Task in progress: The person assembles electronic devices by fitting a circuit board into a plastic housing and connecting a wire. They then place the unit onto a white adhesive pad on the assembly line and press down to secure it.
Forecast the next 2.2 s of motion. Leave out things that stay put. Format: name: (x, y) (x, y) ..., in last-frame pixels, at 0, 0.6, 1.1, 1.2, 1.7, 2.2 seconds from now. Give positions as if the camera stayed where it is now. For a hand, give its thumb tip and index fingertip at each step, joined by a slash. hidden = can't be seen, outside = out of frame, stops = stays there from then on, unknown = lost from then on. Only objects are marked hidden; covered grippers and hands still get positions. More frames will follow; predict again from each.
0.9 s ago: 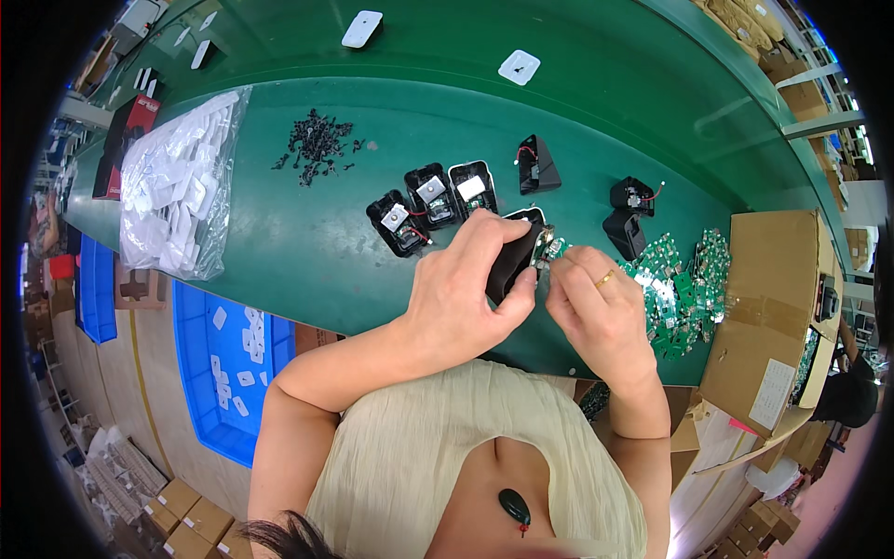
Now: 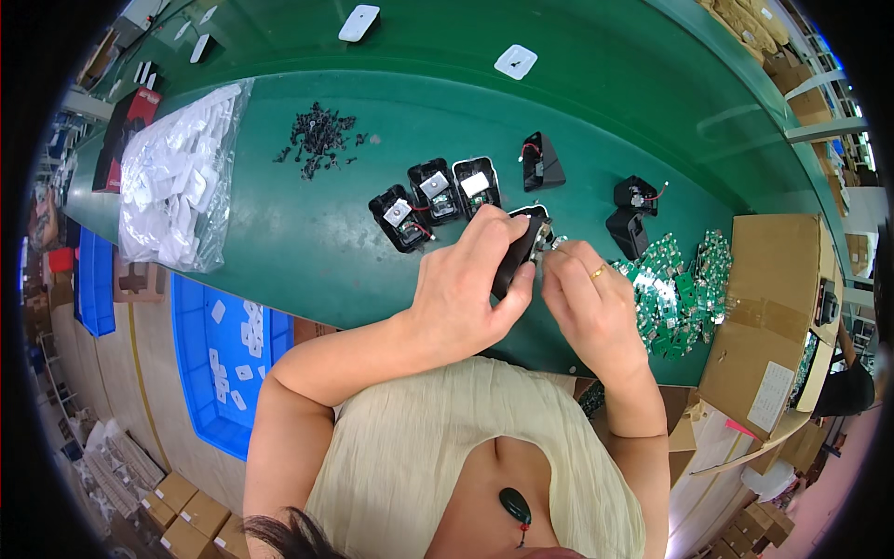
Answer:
green circuit board: (546, 246) (531, 271) (547, 267) (524, 282) (525, 284) (531, 262)
left hand: (526, 267)/(524, 221) (519, 253)/(526, 210) (511, 254)/(508, 228) (520, 248)/(518, 228) (513, 255)/(529, 222) (521, 261)/(536, 218)
right hand: (552, 273)/(553, 257) (519, 292)/(554, 218) (530, 294)/(567, 224) (514, 312)/(544, 245) (534, 291)/(537, 280) (543, 279)/(543, 262)

